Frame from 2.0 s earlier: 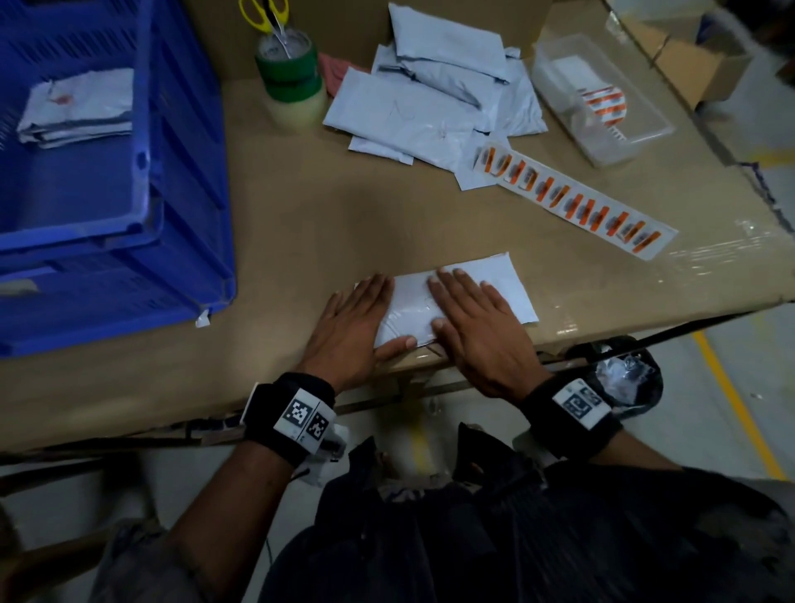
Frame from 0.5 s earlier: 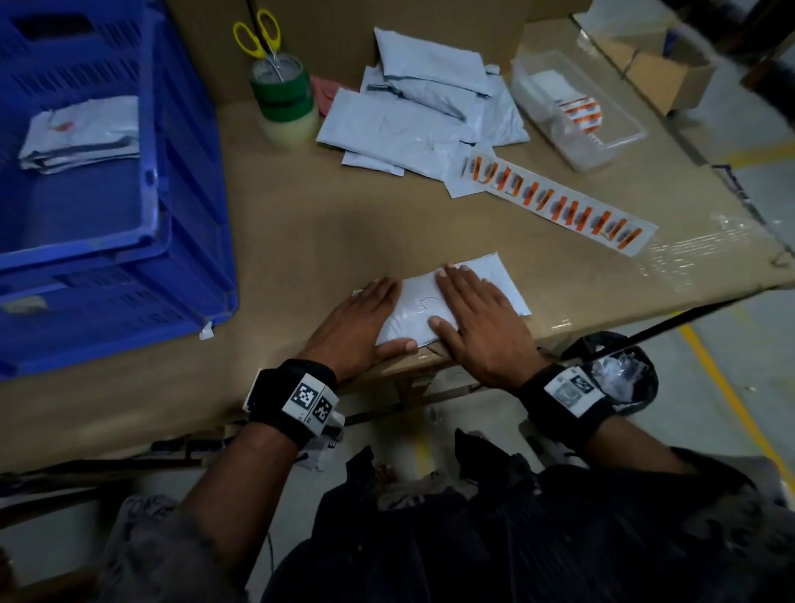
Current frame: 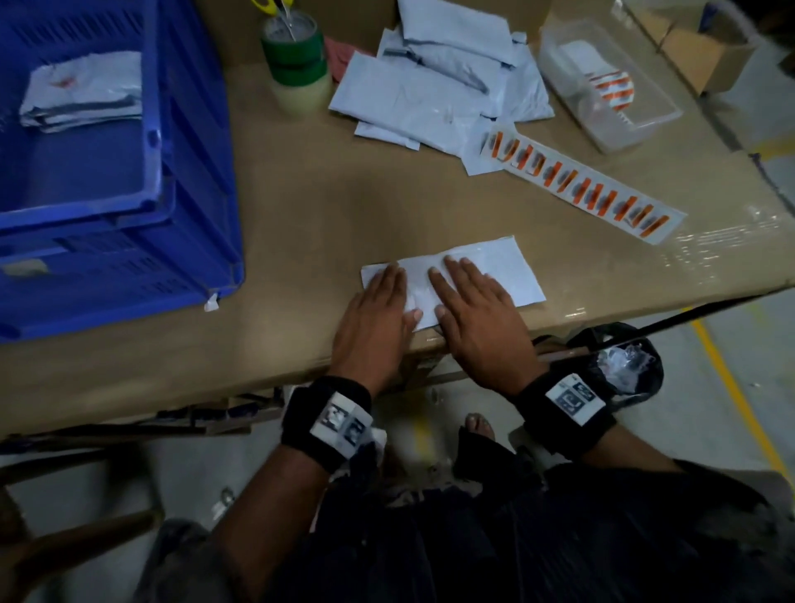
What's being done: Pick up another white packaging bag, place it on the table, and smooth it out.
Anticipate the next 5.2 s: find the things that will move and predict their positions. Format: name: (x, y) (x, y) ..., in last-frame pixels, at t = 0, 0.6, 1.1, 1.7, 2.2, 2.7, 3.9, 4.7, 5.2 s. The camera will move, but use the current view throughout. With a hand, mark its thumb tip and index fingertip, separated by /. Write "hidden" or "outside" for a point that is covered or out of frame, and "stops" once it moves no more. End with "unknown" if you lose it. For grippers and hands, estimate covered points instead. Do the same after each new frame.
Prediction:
left hand: (416, 312)/(398, 272) (421, 324)/(389, 265) (415, 309)/(409, 267) (408, 325)/(384, 266) (408, 325)/(383, 267) (407, 323)/(385, 264) (414, 326)/(389, 271) (398, 337)/(376, 272) (395, 335)/(369, 270)
right hand: (443, 307)/(439, 272) (456, 301)/(465, 257) (442, 300)/(438, 266) (452, 329)/(422, 283) (450, 292)/(452, 258) (451, 298)/(450, 261) (481, 294)/(484, 248) (414, 321)/(406, 288) (397, 317)/(387, 288)

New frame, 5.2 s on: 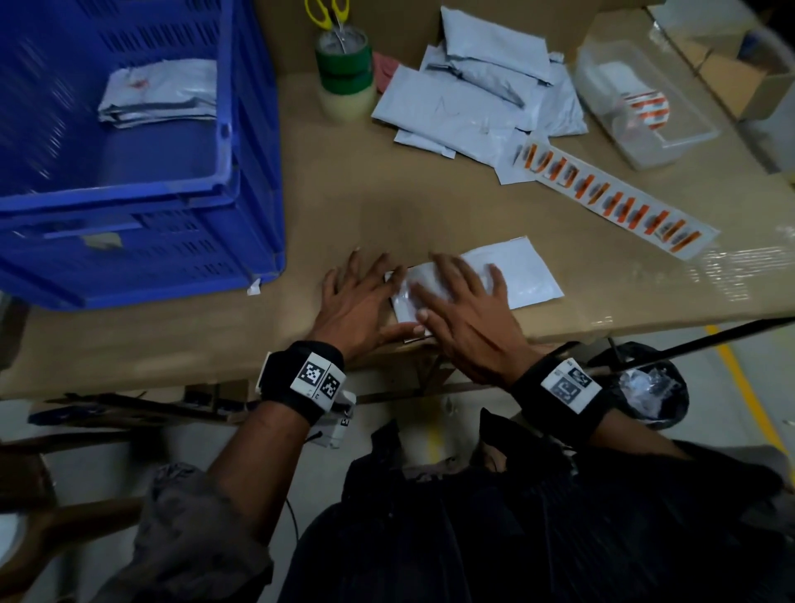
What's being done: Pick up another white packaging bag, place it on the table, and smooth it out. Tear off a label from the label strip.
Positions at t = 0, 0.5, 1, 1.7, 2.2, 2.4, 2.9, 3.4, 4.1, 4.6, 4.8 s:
strip of orange barcode labels: (612, 199) (612, 199) (612, 199) (610, 177) (637, 156) (609, 155) (608, 178) (618, 170) (643, 174) (690, 160) (701, 168)
small orange barcode label: (528, 155) (528, 155) (528, 155) (543, 133) (557, 34) (553, 23) (604, 18) (597, 20) (635, 17) outside (664, 8)
left hand: (425, 327)/(402, 266) (422, 329)/(412, 267) (442, 285)/(418, 239) (539, 191)/(537, 189) (564, 65)/(537, 28) (543, 52)/(531, 14) (572, 46)/(572, 8) (603, 15)/outside outside outside outside/(679, 3)
right hand: (427, 310)/(419, 283) (454, 305)/(450, 266) (564, 236)/(562, 225) (626, 175)/(616, 153) (657, 141)/(653, 102) (631, 148)/(631, 108) (648, 55)/(663, 0) (658, 31)/(639, 17) (689, 51)/(673, 10) (775, 4)/outside (778, 14)/outside

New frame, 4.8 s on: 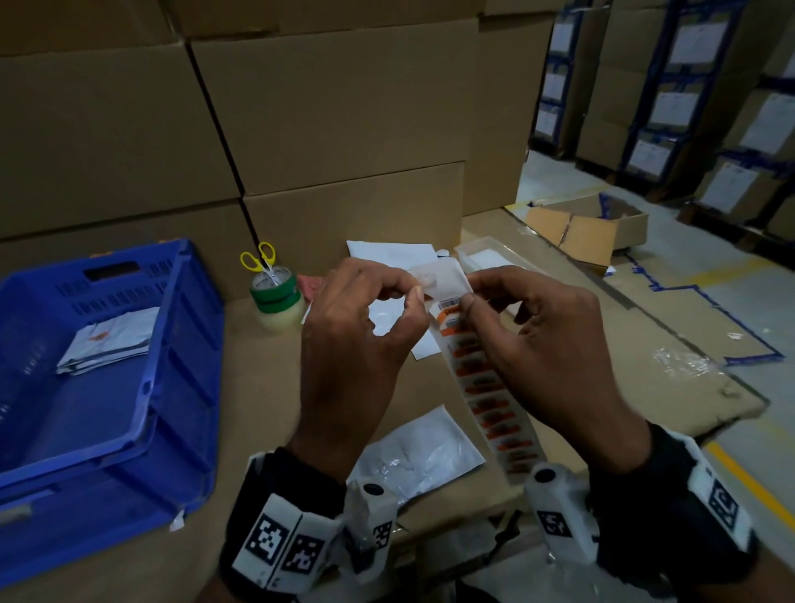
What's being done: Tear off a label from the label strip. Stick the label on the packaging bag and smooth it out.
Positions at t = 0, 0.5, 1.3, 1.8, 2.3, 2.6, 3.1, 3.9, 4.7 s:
strip of orange barcode labels: (482, 379) (540, 385) (557, 407) stops
small orange barcode label: (422, 285) (395, 314) (374, 468) (367, 486) (368, 483) (373, 453) (366, 498) (360, 511) (367, 488)
left hand: (410, 295)/(411, 297) (387, 320)/(388, 325) (357, 471)/(357, 469) (359, 501)/(356, 481) (351, 526)/(340, 476) (358, 535)/(336, 480) (340, 524)/(334, 493) (335, 531)/(333, 489) (341, 538)/(349, 492)
right hand: (471, 294)/(460, 282) (512, 317)/(505, 315) (416, 437)/(421, 452) (406, 480)/(406, 480) (380, 488)/(377, 482) (387, 451)/(389, 455) (370, 498)/(382, 507) (366, 499)/(377, 491) (374, 487)/(377, 491)

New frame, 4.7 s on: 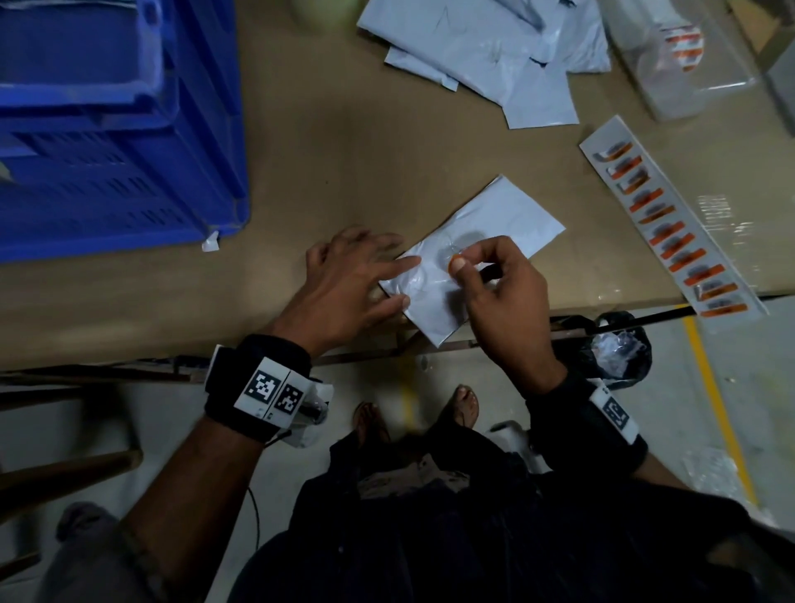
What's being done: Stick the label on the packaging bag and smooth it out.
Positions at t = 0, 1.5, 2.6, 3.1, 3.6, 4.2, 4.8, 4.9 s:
small orange barcode label: (455, 260) (431, 278) stops
left hand: (403, 303)/(413, 261) (404, 304)/(406, 261) (437, 285)/(412, 293) (421, 288)/(417, 292) (414, 277)/(410, 285) (424, 288)/(418, 285) (411, 283)/(412, 287) (400, 281)/(402, 272)
right hand: (460, 261)/(464, 266) (422, 277)/(448, 285) (461, 284)/(451, 268) (466, 287)/(457, 273) (470, 282)/(455, 269) (471, 281)/(456, 268) (472, 280)/(456, 267) (476, 283)/(464, 273)

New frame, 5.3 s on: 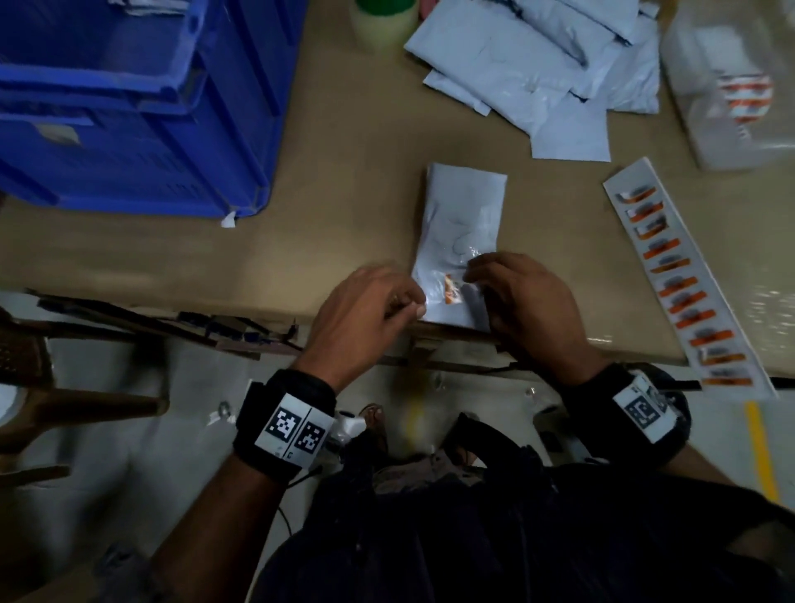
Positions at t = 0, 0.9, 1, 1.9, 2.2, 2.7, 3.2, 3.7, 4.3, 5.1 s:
white packaging bag: (460, 246) (453, 246) (453, 246) (449, 240) (448, 241) (450, 243) (449, 241) (448, 243) (452, 244) (461, 275)
small orange barcode label: (451, 290) (450, 287) (449, 285) (447, 283) (445, 281) (470, 255) (447, 282) (448, 292) (446, 288) (408, 283)
left hand: (425, 304)/(425, 299) (443, 322)/(461, 240) (442, 322)/(460, 241) (440, 319)/(462, 243) (437, 316)/(462, 243) (440, 321)/(461, 244) (439, 317)/(461, 243) (438, 321)/(461, 243) (436, 322)/(459, 244) (358, 255)/(369, 225)
right hand: (484, 292)/(471, 282) (457, 311)/(460, 306) (455, 307)/(459, 305) (450, 291)/(460, 301) (447, 288)/(458, 304) (471, 265)/(477, 274) (447, 287)/(456, 302) (474, 318)/(463, 301) (478, 337)/(452, 288) (465, 291)/(469, 283)

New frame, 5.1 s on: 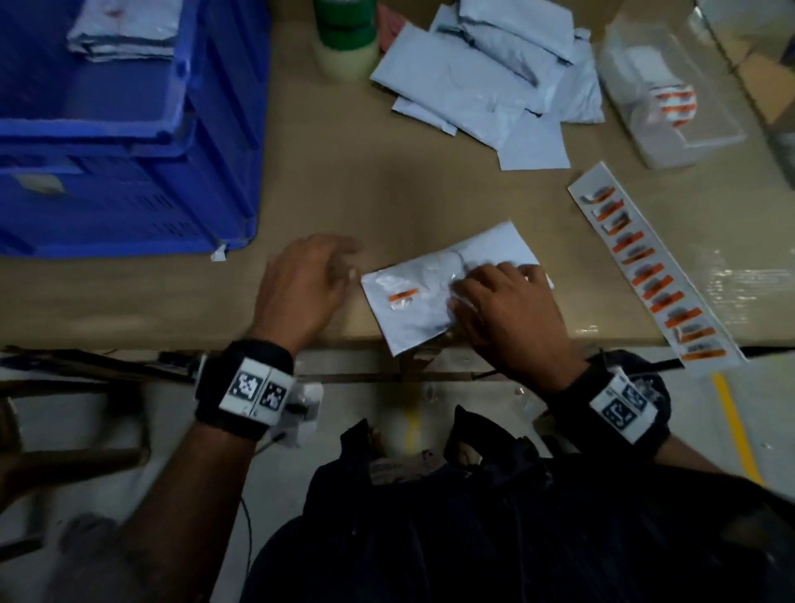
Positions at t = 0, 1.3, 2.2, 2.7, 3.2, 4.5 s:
white packaging bag: (453, 283) (455, 280) (454, 267) (465, 287) (485, 286) (481, 288)
small orange barcode label: (404, 297) (399, 294) (401, 290) (407, 286) (427, 288) (422, 289)
left hand: (353, 275)/(361, 246) (382, 308)/(376, 296) (404, 330)/(376, 286) (394, 308)/(387, 258) (417, 329)/(410, 267) (416, 330)/(408, 262)
right hand: (460, 298)/(462, 290) (436, 312)/(421, 287) (439, 328)/(410, 293) (429, 315)/(429, 296) (429, 319)/(430, 289) (432, 281)/(455, 270)

